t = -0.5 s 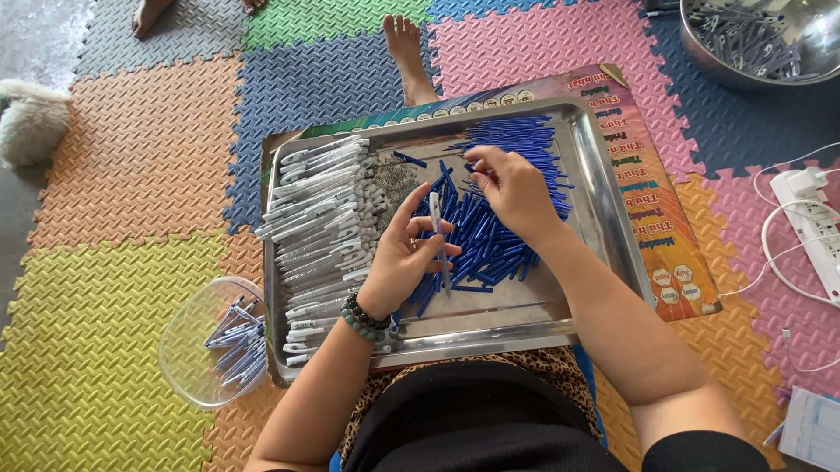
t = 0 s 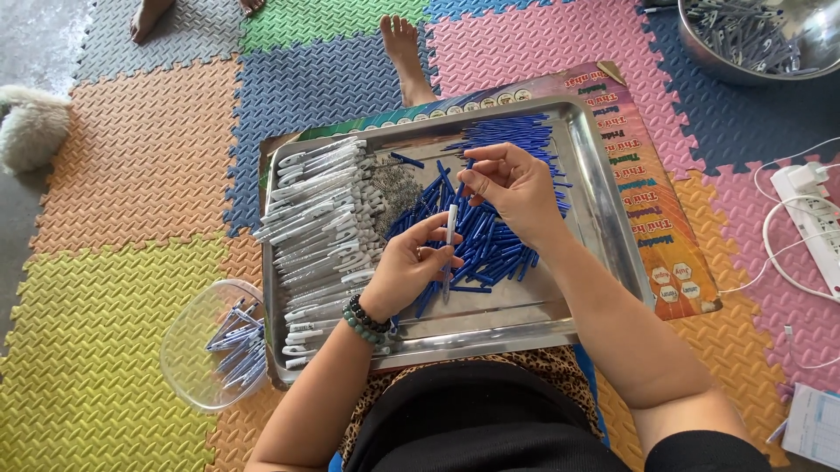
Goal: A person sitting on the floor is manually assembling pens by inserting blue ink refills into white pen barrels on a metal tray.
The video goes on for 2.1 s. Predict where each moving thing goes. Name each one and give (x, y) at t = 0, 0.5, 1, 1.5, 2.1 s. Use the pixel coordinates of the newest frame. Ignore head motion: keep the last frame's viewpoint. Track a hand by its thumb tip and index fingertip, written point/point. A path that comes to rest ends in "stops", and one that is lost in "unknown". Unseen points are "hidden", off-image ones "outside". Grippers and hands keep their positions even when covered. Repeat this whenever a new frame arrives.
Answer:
right hand: (467, 177)/(467, 152) (464, 181)/(462, 169) (467, 177)/(463, 174) stops

